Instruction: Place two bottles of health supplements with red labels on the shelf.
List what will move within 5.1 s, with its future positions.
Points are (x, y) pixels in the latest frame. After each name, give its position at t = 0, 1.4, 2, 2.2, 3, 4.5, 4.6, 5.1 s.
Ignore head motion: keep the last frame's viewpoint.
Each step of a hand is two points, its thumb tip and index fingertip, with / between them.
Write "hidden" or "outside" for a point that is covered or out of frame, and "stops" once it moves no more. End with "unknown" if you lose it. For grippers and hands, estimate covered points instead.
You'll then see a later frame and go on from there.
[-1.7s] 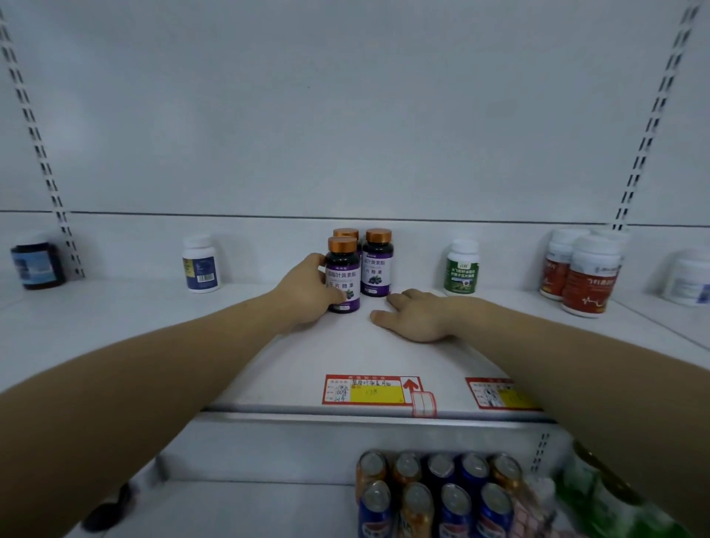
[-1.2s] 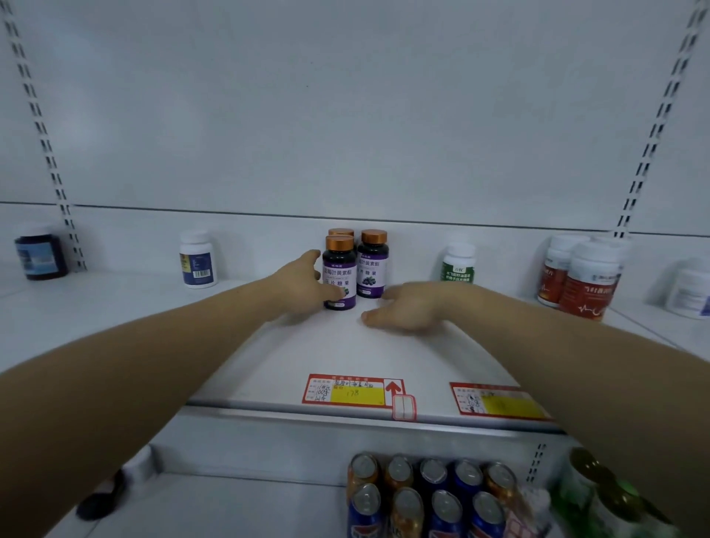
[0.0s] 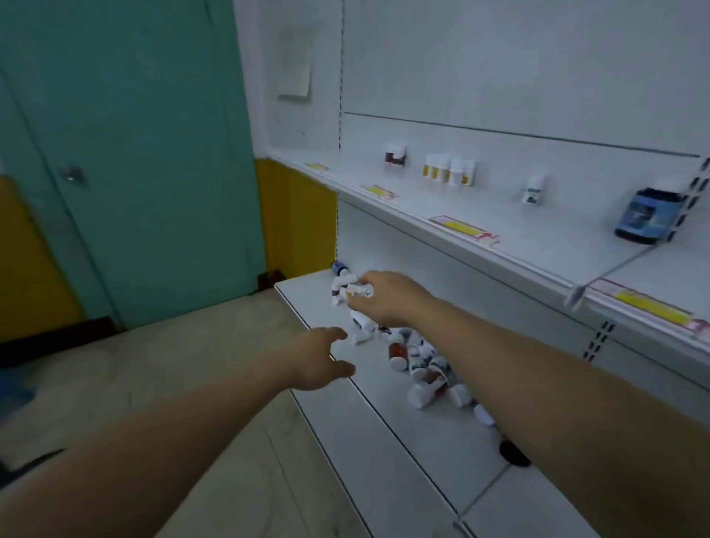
white bottle with red label: (397, 353) (394, 351) (385, 330) (383, 308) (539, 424) hidden hidden hidden
white bottle with red label: (427, 388) (429, 388) (411, 368) (416, 364) outside hidden hidden hidden
left hand: (357, 364)/(345, 328) (400, 357)/(393, 343) (380, 334)/(386, 324) (369, 322)/(392, 298) (507, 428)/(582, 401) unknown
right hand: (346, 297)/(361, 282) (420, 387)/(438, 392) (421, 356)/(436, 346) (429, 336)/(439, 340) (657, 493)/outside unknown

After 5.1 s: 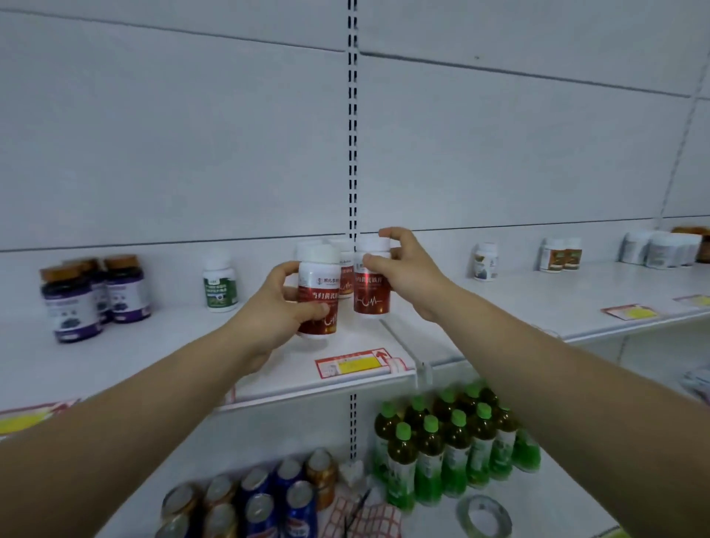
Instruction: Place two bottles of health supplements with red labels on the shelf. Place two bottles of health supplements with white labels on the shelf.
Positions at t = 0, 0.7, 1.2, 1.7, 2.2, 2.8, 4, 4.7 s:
white bottle with red label: (372, 276) (354, 273) (356, 270) (354, 271) (355, 274) hidden hidden hidden
left hand: (327, 309)/(312, 264) (338, 301)/(317, 263) (337, 303)/(319, 268) (335, 301)/(316, 270) (329, 297)/(296, 263) outside unknown
right hand: (363, 258)/(377, 233) (347, 274)/(352, 238) (347, 273)/(349, 234) (345, 274)/(348, 234) (350, 242)/(346, 209) outside outside outside

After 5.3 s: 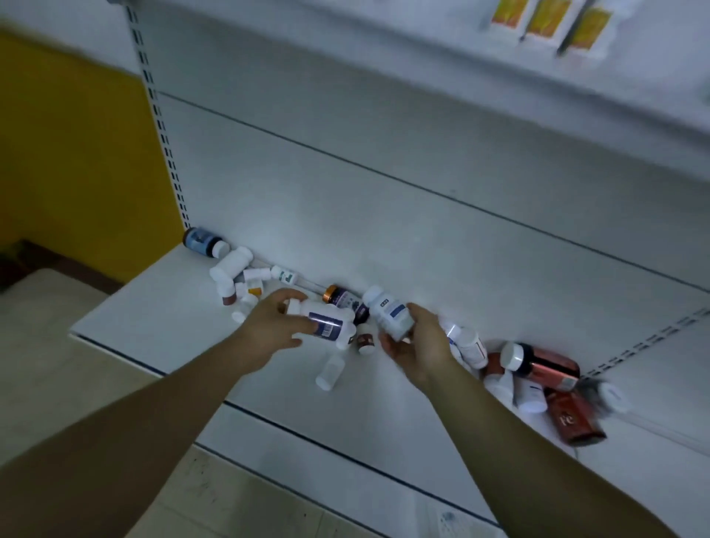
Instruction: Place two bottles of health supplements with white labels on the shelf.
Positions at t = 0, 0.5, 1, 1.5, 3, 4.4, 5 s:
white bottle with navy and yellow label: (322, 323) (319, 381) hidden hidden hidden hidden hidden
white bottle with blue-striped white label: (388, 313) (441, 419) hidden hidden hidden hidden hidden
left hand: (317, 321)/(310, 298) (317, 345)/(354, 300) unknown
right hand: (404, 308)/(399, 308) (438, 473)/(419, 371) unknown

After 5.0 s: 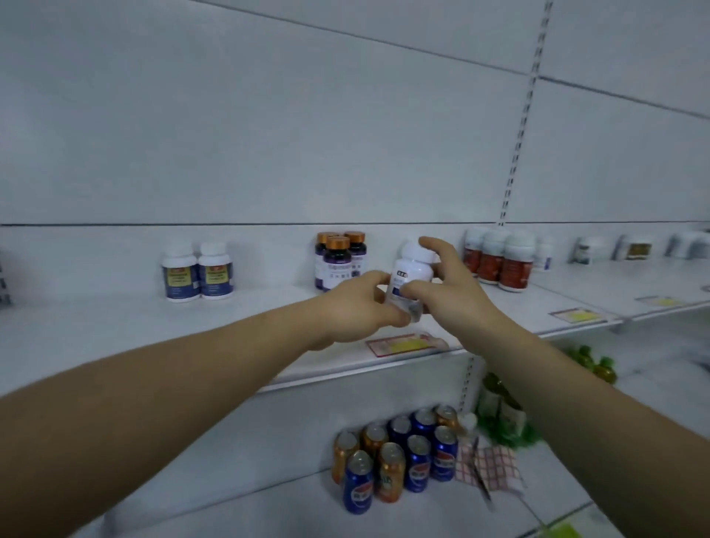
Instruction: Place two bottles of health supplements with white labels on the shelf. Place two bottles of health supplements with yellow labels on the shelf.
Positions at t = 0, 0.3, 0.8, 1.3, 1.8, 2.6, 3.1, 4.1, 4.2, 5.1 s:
white bottle with blue-striped white label: (410, 280) (635, 293) (651, 276) (595, 257) (595, 251) (631, 256) hidden hidden hidden hidden
left hand: (411, 318)/(409, 288) (635, 331)/(619, 301) (634, 306)/(595, 285) (604, 289)/(557, 275) (593, 288)/(550, 274) (606, 272)/(567, 256) (512, 478)/(416, 425) outside outside outside
right hand: (404, 286)/(415, 235) (614, 295)/(626, 245) (630, 279)/(634, 245) (575, 265)/(570, 236) (562, 258)/(553, 232) (568, 226)/(548, 203) (463, 330)/(392, 271) outside outside outside

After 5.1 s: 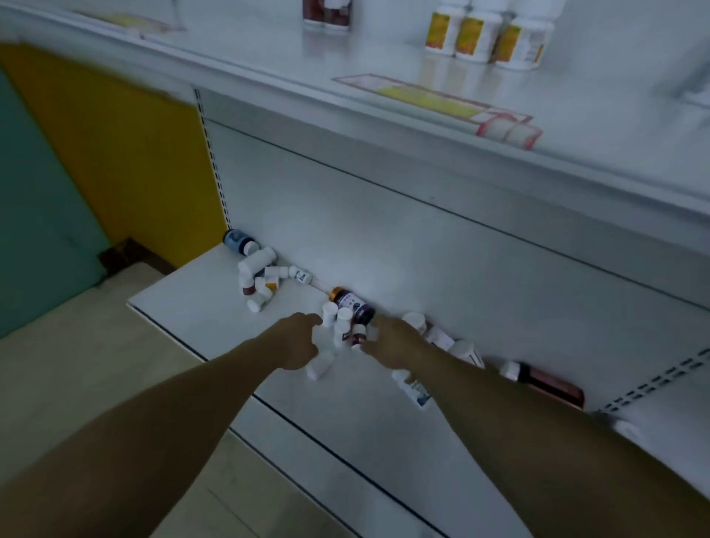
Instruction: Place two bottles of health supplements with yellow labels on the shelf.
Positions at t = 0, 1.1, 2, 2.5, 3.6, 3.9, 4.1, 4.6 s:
small white bottle with yellow label: (330, 314) (248, 320) hidden outside outside outside (312, 9) (439, 24)
small white bottle with maroon label: (343, 332) (328, 352) hidden outside outside hidden hidden hidden
left hand: (315, 346)/(318, 314) (243, 309)/(261, 313) unknown
right hand: (360, 343)/(372, 329) (326, 342)/(320, 331) unknown

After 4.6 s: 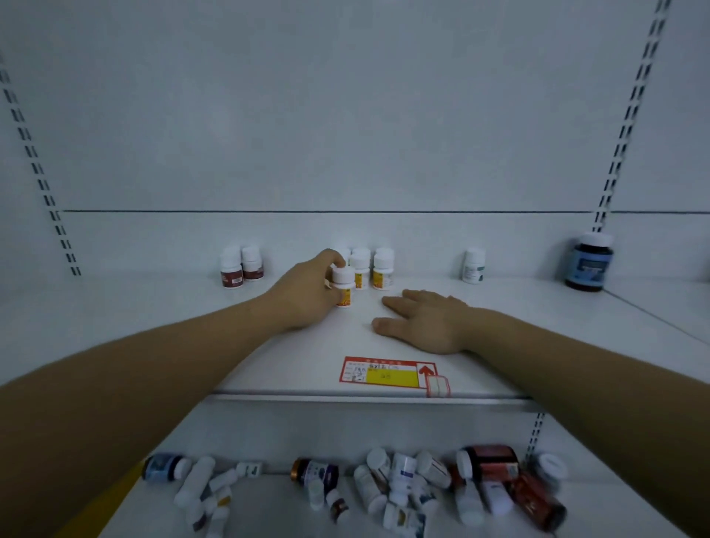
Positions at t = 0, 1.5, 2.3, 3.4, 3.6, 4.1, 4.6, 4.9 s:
small white bottle with maroon label: (197, 517) (197, 517) (197, 517) outside outside outside (194, 324) (238, 306)
small white bottle with yellow label: (217, 525) (217, 525) (217, 525) outside outside (90, 463) (326, 318) (362, 298)
left hand: (345, 292)/(345, 267) outside/(60, 510) outside outside/(156, 525) outside outside (204, 339)/(217, 291) (249, 317)/(246, 276)
right hand: (368, 320)/(381, 295) (72, 429)/(134, 360) (175, 523)/(189, 500) outside/(194, 521) outside (48, 504)/(9, 449) (311, 332)/(309, 297) (349, 313)/(353, 277)

